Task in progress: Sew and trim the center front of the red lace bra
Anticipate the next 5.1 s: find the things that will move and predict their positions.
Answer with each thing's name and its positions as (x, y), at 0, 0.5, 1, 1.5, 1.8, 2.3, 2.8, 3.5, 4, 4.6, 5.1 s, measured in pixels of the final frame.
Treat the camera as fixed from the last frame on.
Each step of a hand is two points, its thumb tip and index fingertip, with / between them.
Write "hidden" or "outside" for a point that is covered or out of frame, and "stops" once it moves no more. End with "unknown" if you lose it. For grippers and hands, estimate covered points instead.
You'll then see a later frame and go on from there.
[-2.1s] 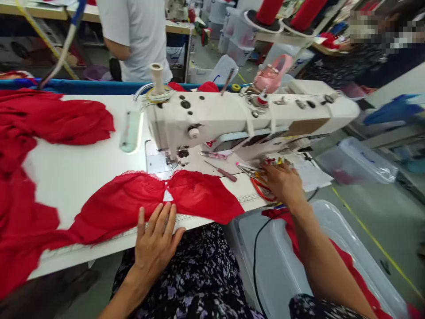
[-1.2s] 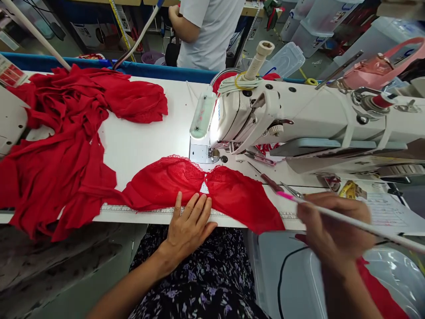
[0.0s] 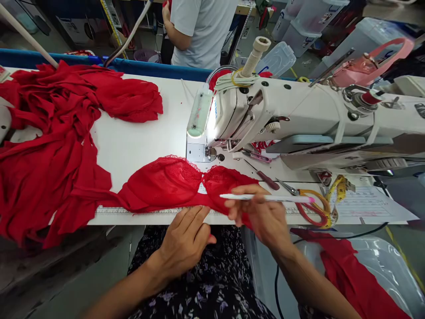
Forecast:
white marking pen with pink end: (267, 198) (240, 191) (237, 194) (238, 193) (236, 193) (323, 223) (286, 245) (257, 239) (256, 234) (276, 235) (368, 214)
pink pen cap: (212, 239) hidden hidden hidden hidden (211, 229) (217, 236) (219, 247) hidden hidden (305, 186)
left hand: (216, 237)/(208, 234) (215, 220)/(208, 220) (214, 219)/(208, 219) (212, 218)/(208, 219) (211, 218)/(208, 221) (219, 228)/(212, 225) (222, 240)/(223, 247) (227, 245)/(223, 264) (233, 240)/(218, 263) (247, 238)/(237, 262) (235, 238)/(238, 226)
right hand: (258, 193)/(238, 194) (215, 190)/(215, 195) (213, 192)/(213, 197) (213, 191)/(213, 196) (213, 190)/(213, 196) (273, 201)/(271, 191) (255, 236)/(244, 240) (232, 245)/(225, 251) (236, 239)/(228, 248) (259, 244)/(246, 247) (321, 194)/(309, 190)

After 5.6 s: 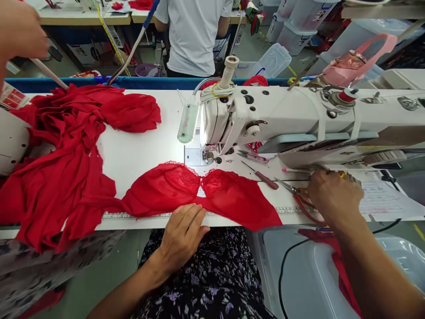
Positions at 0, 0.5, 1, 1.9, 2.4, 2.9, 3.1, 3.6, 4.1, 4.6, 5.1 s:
red lace bra: (201, 193) (201, 193) (202, 194) (165, 206) (168, 200) (183, 199) (183, 200) (179, 199) (177, 200) (171, 202) (171, 201)
scissors with red and yellow handles: (300, 197) (300, 197) (300, 197) (300, 197) (300, 197) (300, 197) (300, 197) (304, 196) (305, 211) (223, 234) (222, 232)
left hand: (207, 225)/(207, 210) (214, 227)/(208, 205) (196, 193)/(203, 169) (154, 226)/(162, 224) (181, 211)/(180, 211) (181, 201)/(189, 206) (183, 198)/(189, 204) (182, 201)/(186, 208) (180, 199)/(187, 200) (176, 204)/(182, 209) (178, 203)/(184, 207)
right hand: (308, 174)/(304, 182) (237, 180)/(236, 169) (234, 194)/(223, 190) (195, 217)/(184, 212) (200, 216)/(189, 213) (207, 182)/(199, 177) (269, 181)/(264, 175) (309, 204)/(308, 200) (285, 215)/(287, 211) (218, 232)/(217, 249) (217, 225)/(217, 250)

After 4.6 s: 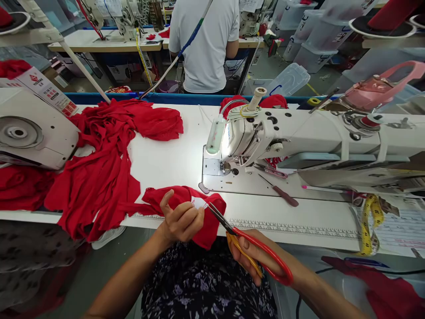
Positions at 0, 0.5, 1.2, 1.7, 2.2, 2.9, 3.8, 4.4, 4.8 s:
scissors with red and yellow handles: (244, 242) (244, 239) (243, 237) (244, 235) (243, 232) (331, 208) (322, 202) stops
small pink thread snips: (272, 171) (272, 171) (272, 171) (272, 171) (272, 171) (272, 171) (271, 167) (224, 213) (223, 212)
left hand: (198, 208)/(203, 214) (200, 208)/(204, 213) (200, 207)/(204, 215) (200, 206)/(204, 214) (200, 208)/(205, 216) (199, 200)/(206, 200) (201, 208)/(206, 212) (202, 211)/(205, 216) (201, 210)/(205, 217)
right hand: (239, 239)/(236, 259) (238, 233)/(236, 260) (238, 227)/(236, 259) (240, 226)/(237, 257) (240, 223)/(237, 256) (318, 214)/(330, 220) (277, 171)/(275, 172) (224, 218)/(227, 219) (224, 216)/(227, 217)

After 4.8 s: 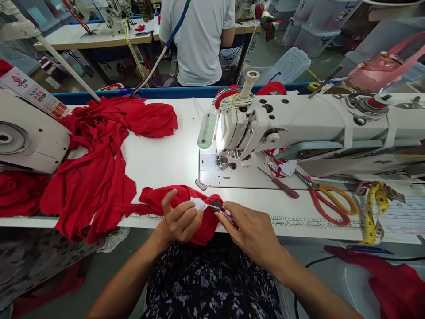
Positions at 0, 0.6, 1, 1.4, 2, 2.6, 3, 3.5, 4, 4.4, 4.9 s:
small pink thread snips: (220, 208) (220, 208) (220, 209) (219, 211) (219, 210) (219, 213) (220, 213) (220, 211) (228, 208) (222, 212) (222, 211)

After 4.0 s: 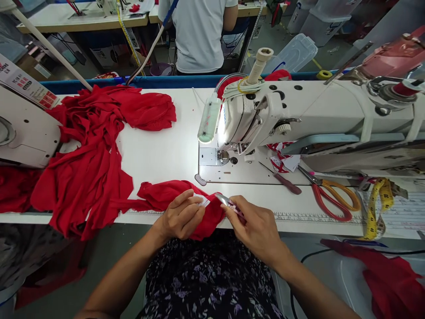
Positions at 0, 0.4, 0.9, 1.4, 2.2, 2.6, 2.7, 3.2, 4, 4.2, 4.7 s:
red lace bra: (185, 199) (185, 200) (185, 200) (186, 200) (186, 200) (187, 201) (188, 201) (192, 207) (192, 203) (191, 199) (204, 186)
small pink thread snips: (230, 206) (223, 209) (223, 208) (225, 208) (217, 205) (230, 189) (230, 193) (231, 198) (257, 182) (257, 182) hidden
left hand: (198, 211)/(205, 212) (199, 213)/(206, 213) (198, 213)/(206, 213) (198, 214)/(205, 213) (200, 212)/(205, 214) (199, 209)/(205, 212) (200, 209)/(205, 213) (199, 185)/(201, 187) (202, 166)/(200, 160) (183, 191)/(187, 181) (210, 219)/(211, 193)
right hand: (225, 206)/(229, 210) (222, 212)/(228, 215) (223, 212)/(228, 216) (224, 211)/(228, 215) (219, 204)/(214, 209) (222, 194)/(223, 196) (221, 195)/(219, 196) (219, 199)/(227, 209) (216, 210)/(215, 196) (195, 230)/(191, 229) (256, 198)/(242, 187)

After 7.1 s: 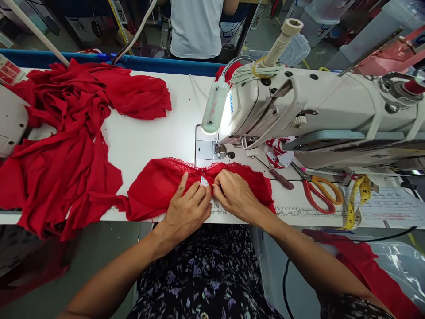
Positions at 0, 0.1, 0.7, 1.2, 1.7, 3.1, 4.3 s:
left hand: (210, 201)/(213, 188) (209, 201)/(213, 188) (206, 189)/(206, 190) (208, 189)/(205, 194) (207, 188)/(205, 191) (210, 208)/(212, 193) (206, 213)/(210, 199)
right hand: (216, 184)/(218, 189) (216, 183)/(217, 189) (217, 193)/(218, 197) (219, 198)/(218, 201) (220, 199)/(218, 202) (240, 180)/(235, 166) (218, 199)/(210, 193)

